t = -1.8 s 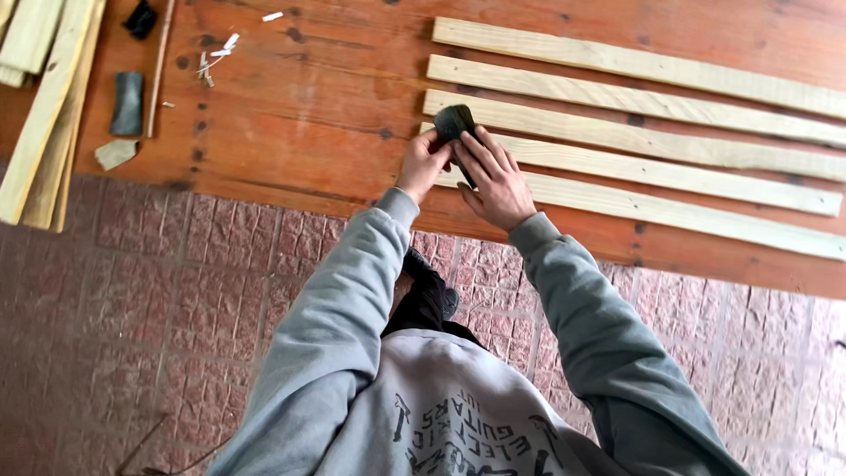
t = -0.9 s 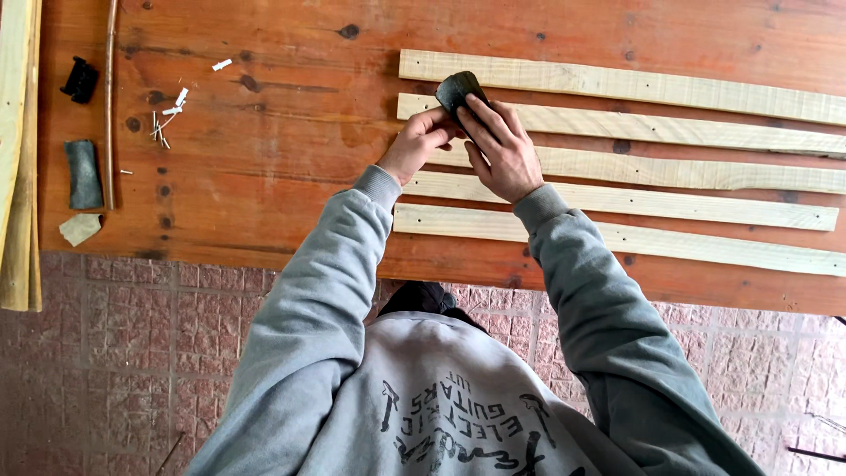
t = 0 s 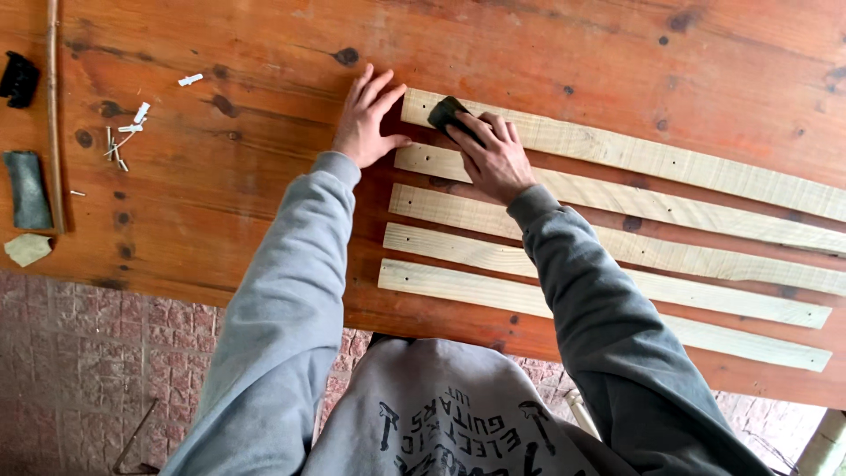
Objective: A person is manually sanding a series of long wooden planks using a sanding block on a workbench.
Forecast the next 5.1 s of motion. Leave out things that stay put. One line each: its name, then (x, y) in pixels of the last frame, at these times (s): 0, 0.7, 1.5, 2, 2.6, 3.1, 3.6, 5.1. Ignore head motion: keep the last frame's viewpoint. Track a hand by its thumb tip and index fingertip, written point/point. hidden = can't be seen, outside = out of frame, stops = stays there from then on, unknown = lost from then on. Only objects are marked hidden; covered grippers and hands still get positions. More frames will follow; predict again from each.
dark sandpaper sanding block: (453, 119) (432, 106) (433, 103) (428, 114) (414, 108) (415, 105) (427, 97) (415, 109)
left hand: (412, 141)/(404, 86) (405, 127)/(403, 93) stops
right hand: (462, 149)/(448, 126) (438, 132)/(425, 115) (443, 126)/(429, 111) (440, 139)/(422, 122) (426, 137)/(409, 119) (433, 134)/(409, 115) (436, 130)/(421, 107) (426, 138)/(409, 121)

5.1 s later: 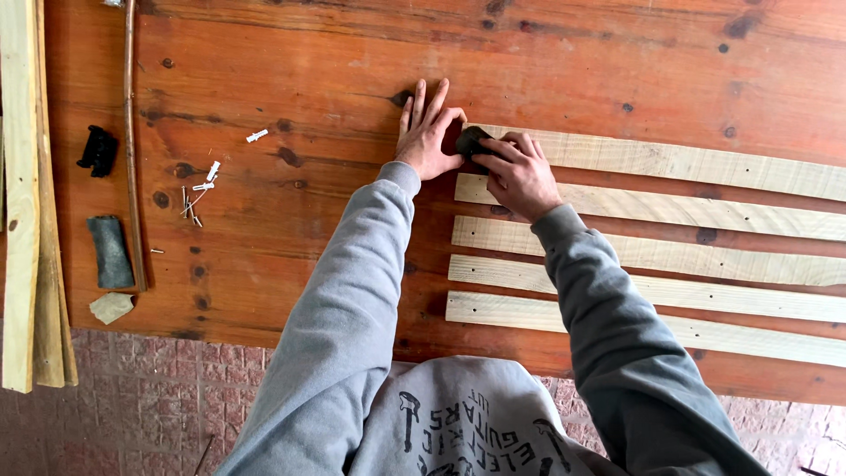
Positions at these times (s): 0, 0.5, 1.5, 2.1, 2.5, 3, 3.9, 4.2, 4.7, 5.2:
dark sandpaper sanding block: (478, 144) (485, 131) (504, 146) (490, 150) (525, 128) (526, 140) (546, 134) (502, 146) (564, 132) (556, 155)
left hand: (459, 161)/(460, 127) (458, 162)/(461, 126) (456, 162)/(458, 128) (457, 162)/(459, 128) (456, 161)/(458, 128) (460, 160)/(459, 122) (469, 149)/(461, 123) (468, 144)/(460, 123) (470, 139)/(462, 121) (468, 136)/(461, 115)
right hand: (491, 171)/(473, 156) (492, 162)/(481, 140) (516, 174)/(501, 154) (502, 182)/(487, 160) (529, 161)/(515, 136) (534, 174)/(518, 152) (546, 170)/(537, 142) (512, 180)/(495, 156) (562, 170)/(556, 142) (562, 193)/(550, 167)

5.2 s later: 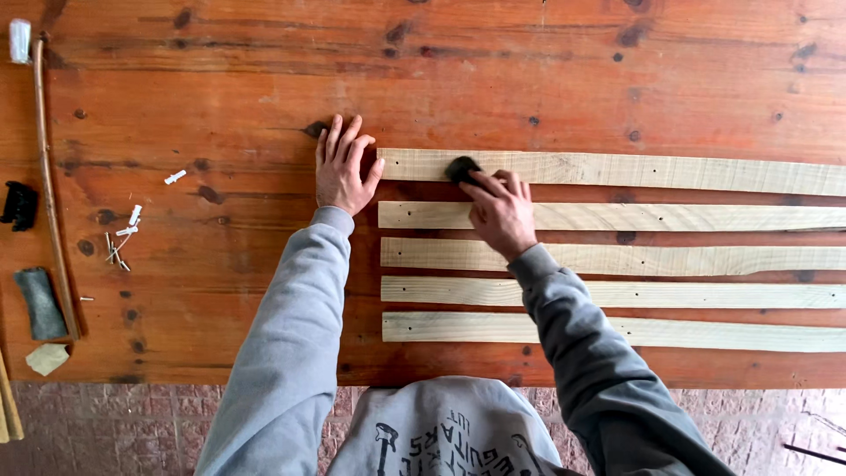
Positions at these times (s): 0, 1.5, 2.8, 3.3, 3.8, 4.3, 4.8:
dark sandpaper sanding block: (467, 173) (477, 167) (482, 175) (476, 160) (512, 163) (476, 164) (500, 157)
left hand: (383, 161)/(372, 141) (420, 197)/(409, 163) (412, 202)/(411, 164) stops
right hand: (478, 209)/(462, 185) (487, 201)/(476, 177) (492, 207)/(478, 186) (481, 191)/(470, 169) (516, 196)/(506, 175) (483, 196)/(471, 175) (504, 191)/(494, 168)

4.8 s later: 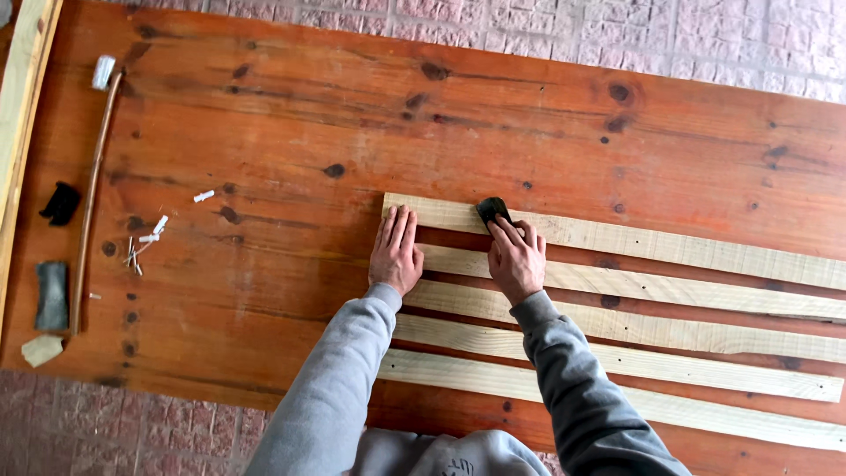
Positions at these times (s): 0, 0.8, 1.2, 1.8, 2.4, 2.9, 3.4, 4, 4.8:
dark sandpaper sanding block: (496, 216) (458, 227) (501, 212) (490, 226) (463, 228) (486, 241) (486, 241) (475, 228) (539, 248)
right hand: (497, 246)/(489, 224) (466, 257)/(454, 239) (500, 244)/(491, 223) (497, 258)/(484, 237) (472, 259)/(456, 239) (517, 305)/(507, 289) (503, 300)/(498, 277) (472, 252)/(470, 232) (533, 265)/(539, 247)

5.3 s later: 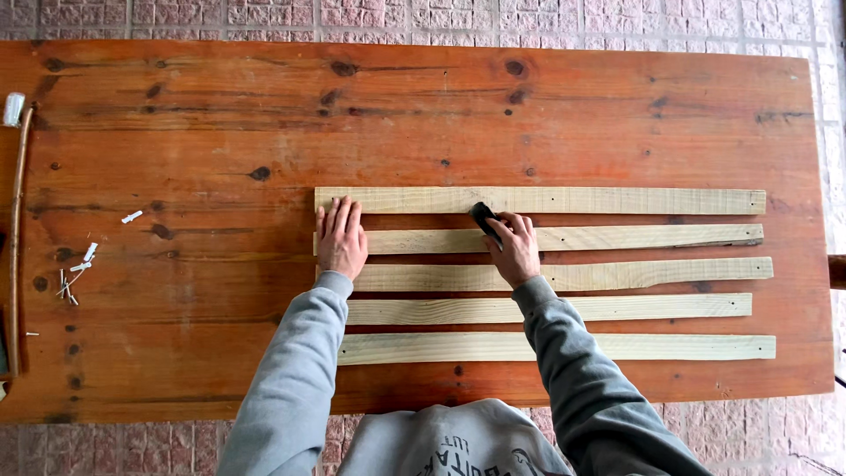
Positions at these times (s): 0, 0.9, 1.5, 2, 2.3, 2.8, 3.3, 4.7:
dark sandpaper sanding block: (486, 221) (486, 198) (467, 210) (433, 203) (468, 200) (438, 204) (451, 188) (466, 198)
left hand: (359, 226)/(360, 202) (416, 227)/(415, 203) stops
right hand: (484, 238)/(488, 219) (482, 218)/(479, 203) (473, 230)/(463, 217) (441, 223)/(431, 212) (475, 217)/(466, 207) (447, 221)/(435, 212) (456, 206)/(447, 195) (472, 217)/(463, 206)

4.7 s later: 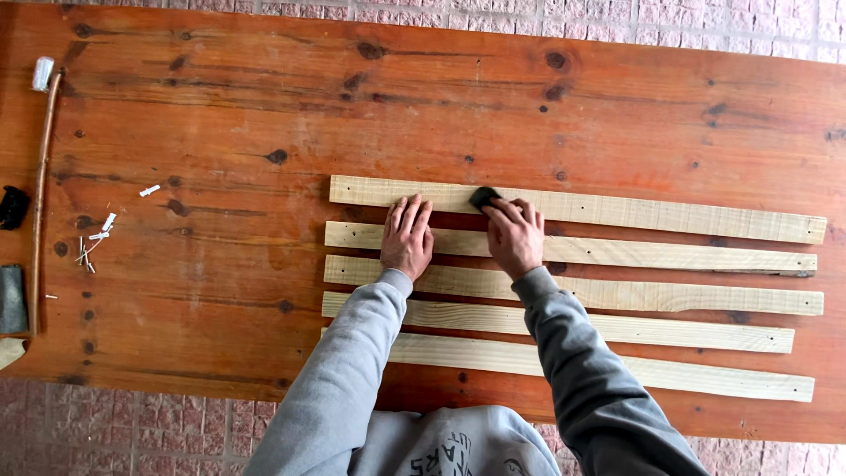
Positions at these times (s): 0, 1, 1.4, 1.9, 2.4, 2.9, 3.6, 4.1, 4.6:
dark sandpaper sanding block: (488, 201) (504, 193) (465, 202) (495, 198) (511, 227) (544, 242) (559, 211) (563, 202) (514, 209)
left hand: (427, 226)/(432, 201) (427, 226)/(432, 201) (427, 225)/(432, 200) (427, 225)/(432, 200) (429, 228)/(432, 201) (431, 228)/(432, 201) (488, 232)/(489, 204) stops
right hand: (492, 222)/(484, 209) (506, 217)/(501, 200) (472, 231)/(462, 210) (500, 228)/(491, 205) (509, 256)/(504, 230) (538, 270)/(537, 246) (560, 242)/(554, 216) (563, 227)/(557, 209) (522, 229)/(509, 215)

